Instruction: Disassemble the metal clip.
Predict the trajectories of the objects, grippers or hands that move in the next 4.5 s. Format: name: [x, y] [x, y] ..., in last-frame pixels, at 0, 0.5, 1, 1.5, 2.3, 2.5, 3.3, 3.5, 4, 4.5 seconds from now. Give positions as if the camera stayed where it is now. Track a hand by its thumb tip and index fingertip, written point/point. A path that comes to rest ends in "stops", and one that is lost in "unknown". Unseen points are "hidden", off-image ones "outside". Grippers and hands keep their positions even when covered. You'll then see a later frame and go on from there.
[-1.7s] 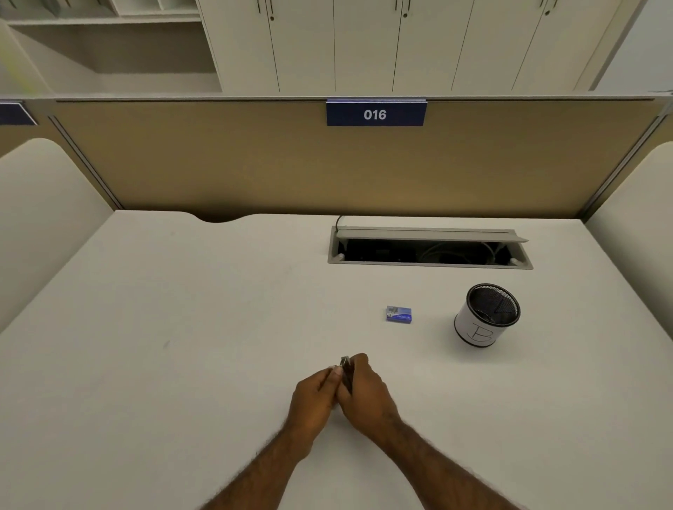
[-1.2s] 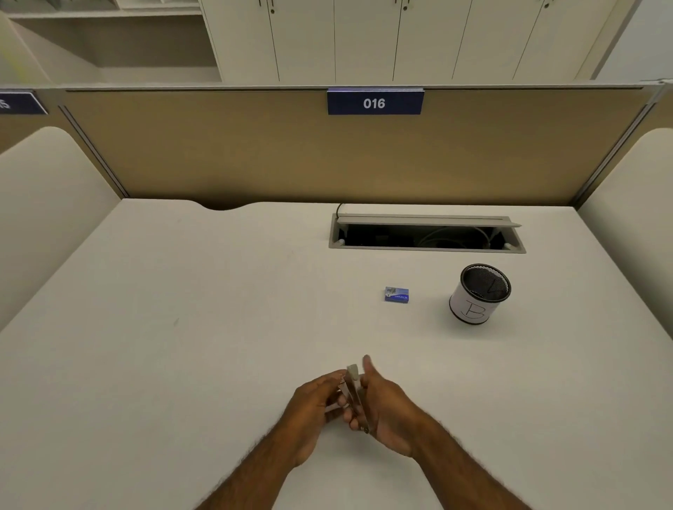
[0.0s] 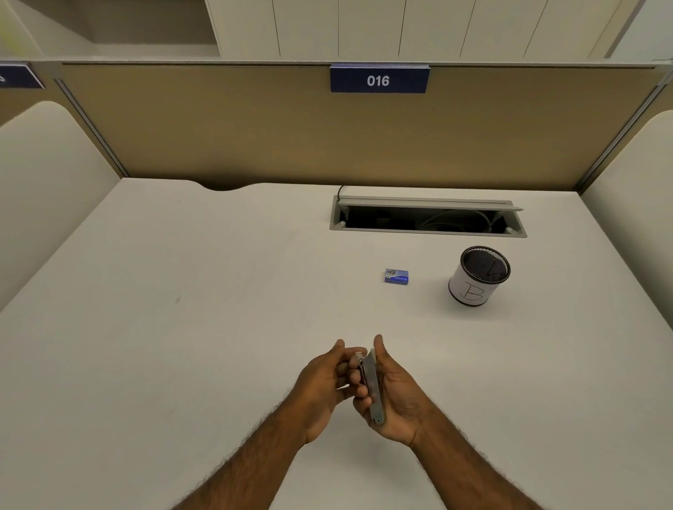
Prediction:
silver metal stapler (clip): [372, 386] [369, 384] [364, 353] [352, 368] [355, 331] [345, 355] [359, 357] [350, 370] [345, 390] [341, 386]
left hand: [342, 342]/[369, 360] [340, 342]/[363, 366] [349, 350]/[368, 351] [345, 340]/[361, 346] [341, 325]/[365, 334] [324, 323]/[345, 326] [351, 349]/[366, 346] [347, 337]/[369, 346] [341, 353]/[358, 359] [338, 347]/[356, 353]
right hand: [378, 337]/[345, 364] [376, 336]/[337, 361] [344, 351]/[350, 349] [356, 339]/[354, 352] [364, 326]/[362, 340] [372, 324]/[366, 335] [381, 309]/[361, 320] [365, 317]/[350, 332] [354, 336]/[354, 337] [342, 345]/[336, 341]

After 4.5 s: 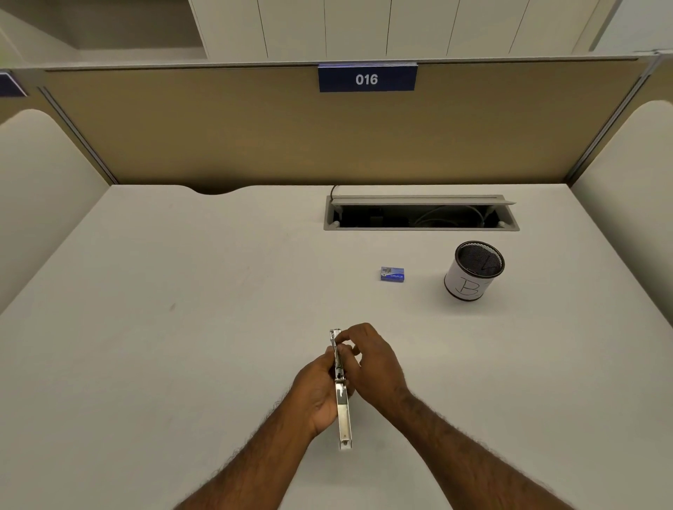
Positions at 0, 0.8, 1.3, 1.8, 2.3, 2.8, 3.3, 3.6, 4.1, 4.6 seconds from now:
silver metal stapler (clip): [341, 386] [328, 365] [337, 379] [332, 375] [337, 377] [340, 387] [340, 386] [339, 390] [338, 409] [339, 401]
left hand: [336, 348]/[354, 353] [324, 339]/[338, 342] [333, 339]/[349, 343] [328, 337]/[341, 339] [335, 340]/[344, 340] [339, 346]/[350, 348] [335, 344]/[351, 344] [341, 350]/[351, 350] [340, 373]/[349, 371] [332, 364]/[346, 369]
right hand: [341, 346]/[335, 341] [330, 368]/[327, 365] [337, 343]/[327, 327] [334, 348]/[321, 334] [338, 344]/[332, 337] [337, 353]/[335, 342] [338, 354]/[336, 346] [338, 356]/[335, 345] [337, 375]/[336, 370] [340, 364]/[343, 367]

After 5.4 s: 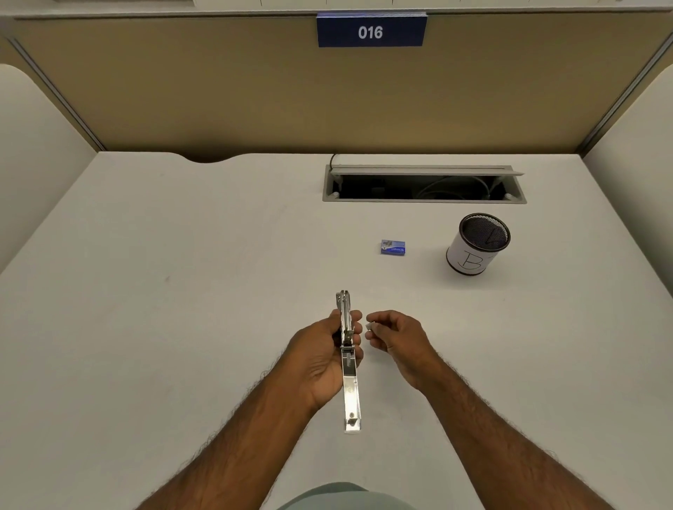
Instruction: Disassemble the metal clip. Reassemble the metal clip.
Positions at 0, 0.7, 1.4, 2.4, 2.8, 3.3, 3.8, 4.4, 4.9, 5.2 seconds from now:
silver metal stapler (clip): [348, 359] [357, 357] [350, 361] [321, 367] [319, 345] [313, 340] [318, 339] [322, 341] [317, 322] [317, 309]
short strip of staples: [369, 327] [370, 328] [372, 329] [371, 325] [360, 328] stops
left hand: [345, 314]/[366, 318] [355, 302]/[383, 306] [349, 320]/[365, 317] [319, 336]/[317, 346] [311, 334]/[322, 333] [304, 334]/[311, 324] [310, 335]/[320, 325] [319, 316]/[326, 307] [289, 304]/[291, 301] [288, 300]/[287, 296]
right hand: [374, 326]/[367, 320] [375, 326]/[371, 327] [374, 326]/[375, 329] [374, 324]/[377, 331] [364, 328]/[365, 332] [357, 325]/[362, 327] [347, 340]/[337, 316] [318, 358]/[330, 348] [339, 329]/[336, 322] [347, 308]/[340, 303]

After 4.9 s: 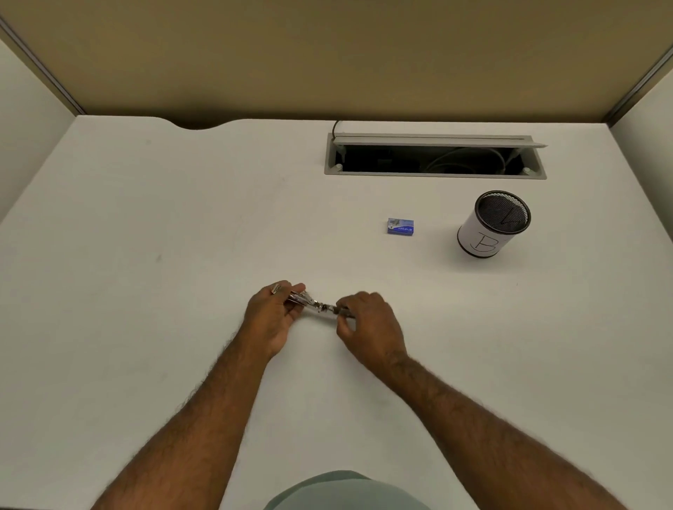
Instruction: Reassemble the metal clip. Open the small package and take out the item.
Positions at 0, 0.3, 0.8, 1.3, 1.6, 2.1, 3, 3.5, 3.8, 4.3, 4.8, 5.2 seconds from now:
silver metal stapler (clip): [320, 307] [319, 292] [320, 289] stops
small blue staple box: [400, 227] [400, 227] [400, 227] [396, 228] [402, 242] [396, 307] [343, 350] stops
short strip of staples: [359, 312] [359, 312] [359, 312] [359, 312] [359, 312] [359, 312] [359, 312] hidden hidden hidden [377, 303] [377, 304]
left hand: [290, 287]/[292, 285] [288, 283]/[287, 279] [290, 296]/[290, 278] [273, 307]/[277, 272] [274, 309]/[273, 271] [301, 336]/[287, 297] [340, 380]/[345, 347] [339, 351]/[335, 331] [342, 312]/[344, 310] [340, 315]/[343, 306] [335, 301]/[339, 304] [348, 304]/[356, 300]
right hand: [343, 316]/[339, 307] [351, 292]/[344, 287] [358, 278]/[360, 269] [396, 241]/[393, 220] [402, 252]/[405, 236] [388, 315]/[400, 293] [355, 339]/[353, 331] [357, 312]/[354, 299] [362, 309]/[361, 300] [373, 310]/[372, 303] stops

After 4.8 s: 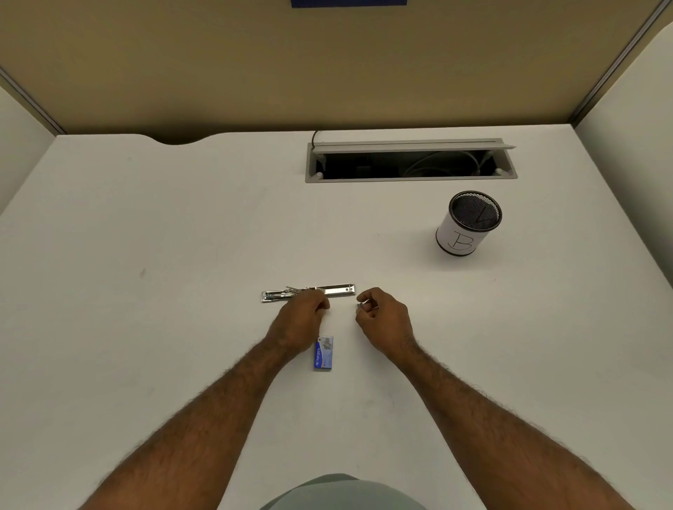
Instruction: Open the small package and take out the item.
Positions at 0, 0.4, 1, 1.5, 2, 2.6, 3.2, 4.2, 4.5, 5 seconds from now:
loose staple bits: hidden hidden hidden hidden hidden [321, 329] [319, 328] [318, 323] [318, 318] [319, 315]
left hand: [319, 306]/[323, 308] [332, 307]/[340, 303] [328, 308]/[332, 309] [327, 313]/[329, 313] [329, 312]/[330, 313] [315, 308]/[320, 309] [319, 331]/[318, 319] [315, 328]/[317, 324] [317, 323]/[318, 320] [315, 320]/[317, 317]
right hand: [362, 309]/[360, 302] [361, 310]/[358, 303] [362, 311]/[360, 304] [362, 311]/[360, 304] [360, 311]/[360, 304] [363, 307]/[357, 308] [331, 313]/[335, 316] [334, 317]/[357, 303] [334, 315]/[343, 309] [352, 307]/[348, 309]

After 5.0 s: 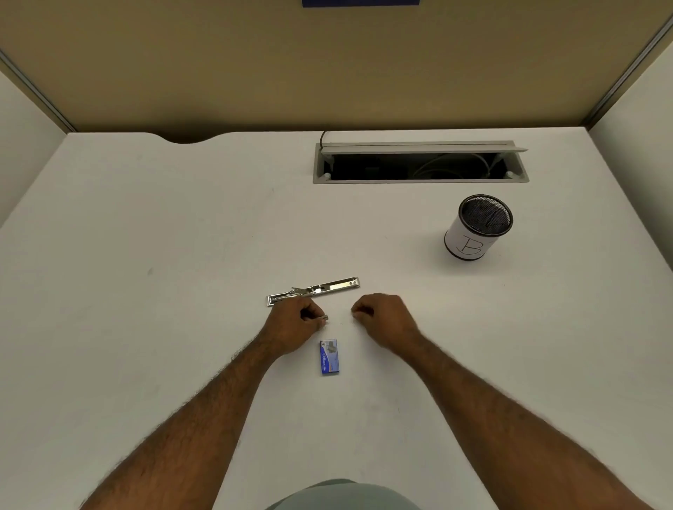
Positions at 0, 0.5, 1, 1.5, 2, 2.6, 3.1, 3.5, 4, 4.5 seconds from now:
left hand: [321, 322]/[322, 320] [324, 319]/[323, 318] [324, 317]/[323, 316] [328, 314]/[325, 313] [340, 312]/[340, 310] [339, 316]/[341, 307] [334, 315]/[336, 310] [345, 380]/[338, 331] [342, 370]/[333, 330] [344, 368]/[335, 330]
right hand: [358, 311]/[354, 312] [360, 343]/[343, 312] [372, 311]/[365, 301] [353, 314]/[358, 311] [341, 301]/[343, 305] [495, 211]/[496, 209] [390, 276]/[387, 277] [351, 310]/[355, 304] [350, 313]/[358, 305] [351, 314]/[374, 306]

